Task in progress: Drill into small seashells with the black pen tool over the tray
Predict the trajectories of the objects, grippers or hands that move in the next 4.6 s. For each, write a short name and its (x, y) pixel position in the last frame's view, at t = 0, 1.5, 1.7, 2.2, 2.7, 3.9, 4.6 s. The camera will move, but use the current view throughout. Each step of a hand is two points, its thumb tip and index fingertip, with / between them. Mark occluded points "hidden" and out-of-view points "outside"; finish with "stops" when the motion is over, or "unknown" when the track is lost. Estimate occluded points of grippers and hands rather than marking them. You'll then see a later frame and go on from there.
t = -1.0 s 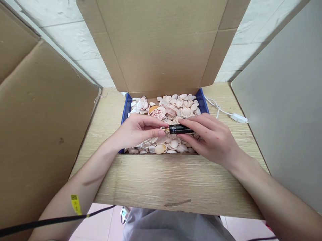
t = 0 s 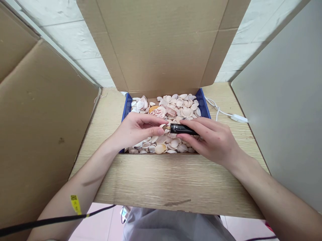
black pen drill: (183, 129) (183, 128) (183, 128) (182, 130) (184, 127) (188, 124) (189, 123)
small white seashell: (164, 127) (163, 126) (163, 127) (162, 128) (158, 125) (155, 117) (158, 117)
left hand: (166, 132)/(168, 124) (163, 127)/(168, 121) (165, 130)/(169, 122) (165, 130)/(167, 126) (161, 126)/(162, 122) (156, 117)/(158, 114) (158, 119)/(159, 113)
right hand: (180, 134)/(179, 125) (181, 133)/(180, 124) (180, 133)/(179, 124) (180, 135)/(179, 125) (182, 131)/(183, 123) (183, 128)/(186, 121) (184, 127)/(187, 119)

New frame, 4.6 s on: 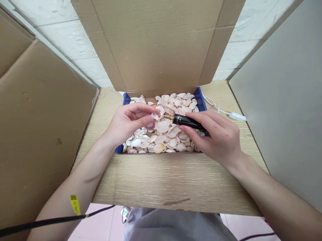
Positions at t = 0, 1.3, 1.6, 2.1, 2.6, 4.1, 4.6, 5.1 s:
small white seashell: (155, 116) (155, 121) (156, 122) (156, 123) (156, 122) (159, 125) (160, 125) (159, 119)
left hand: (156, 118)/(157, 112) (160, 121)/(157, 118) (160, 123)/(157, 119) (161, 124)/(158, 120) (159, 123)/(158, 120) (162, 127)/(163, 123) (162, 128)/(165, 124) (159, 124)/(163, 113)

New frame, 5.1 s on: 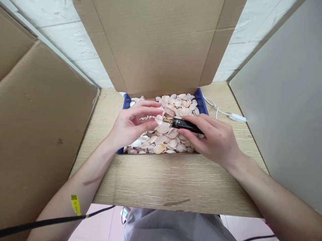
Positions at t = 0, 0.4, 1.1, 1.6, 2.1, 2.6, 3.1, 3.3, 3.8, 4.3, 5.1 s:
black pen drill: (185, 125) (186, 126) (186, 125) (186, 127) (184, 127) (182, 131) (189, 124) (191, 122) (194, 113) (177, 96) (171, 97)
small white seashell: (159, 120) (158, 121) (159, 118) (160, 120) (157, 122) (155, 127) hidden hidden hidden hidden hidden
left hand: (159, 125)/(163, 114) (158, 126)/(162, 115) (161, 122)/(159, 116) (163, 129)/(165, 115) (164, 130)/(164, 118) (161, 134)/(160, 126) (157, 126)/(162, 123) (160, 127)/(162, 130) (147, 101)/(150, 105) (152, 101)/(152, 105) (146, 98)/(146, 101)
right hand: (181, 130)/(181, 120) (180, 130)/(180, 120) (180, 130)/(183, 120) (180, 131)/(181, 122) (180, 132)/(181, 122) (180, 134)/(180, 127) (185, 127)/(185, 121) (187, 125)/(187, 119) (189, 115)/(190, 110) (174, 99)/(176, 97) (165, 98)/(167, 96)

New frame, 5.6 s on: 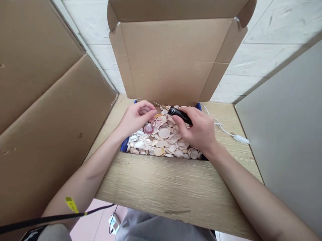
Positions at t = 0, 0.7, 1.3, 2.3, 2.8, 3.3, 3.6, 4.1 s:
black pen drill: (180, 115) (194, 134) (193, 141) (192, 143) (194, 147) (195, 144) stops
small white seashell: hidden (163, 120) (166, 127) (166, 129) (167, 130) (165, 129) (166, 135) (166, 141)
left hand: (160, 112)/(156, 112) (165, 119)/(169, 115) (168, 127)/(169, 128) (168, 132)/(171, 128) (168, 134)/(171, 130) (167, 134)/(169, 130) (167, 140)/(169, 135) (167, 148)/(169, 141)
right hand: (175, 116)/(178, 112) (188, 135)/(191, 130) (188, 143)/(191, 134) (187, 144)/(188, 135) (190, 148)/(190, 138) (190, 145)/(190, 137) (189, 147)/(190, 138) (193, 145)/(193, 134)

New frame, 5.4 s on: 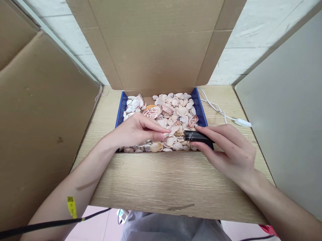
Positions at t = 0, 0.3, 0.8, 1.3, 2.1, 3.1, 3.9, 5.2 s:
left hand: (166, 140)/(172, 133) (166, 143)/(172, 137) (166, 141)/(172, 134) (166, 141)/(171, 135) (165, 142)/(171, 138) (167, 140)/(171, 135) (167, 144)/(171, 136) (166, 144)/(170, 139)

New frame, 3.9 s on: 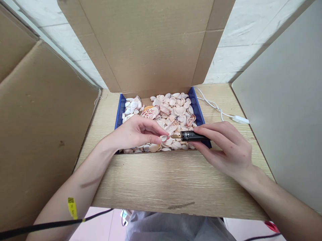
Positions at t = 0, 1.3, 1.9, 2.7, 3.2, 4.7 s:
small white seashell: (164, 138) (163, 141) (163, 131) (162, 130) (163, 130) (172, 132)
left hand: (165, 143)/(168, 136) (163, 144)/(167, 139) (165, 135)/(169, 128) (165, 133)/(168, 126) (164, 132)/(168, 126) (174, 137)/(180, 129)

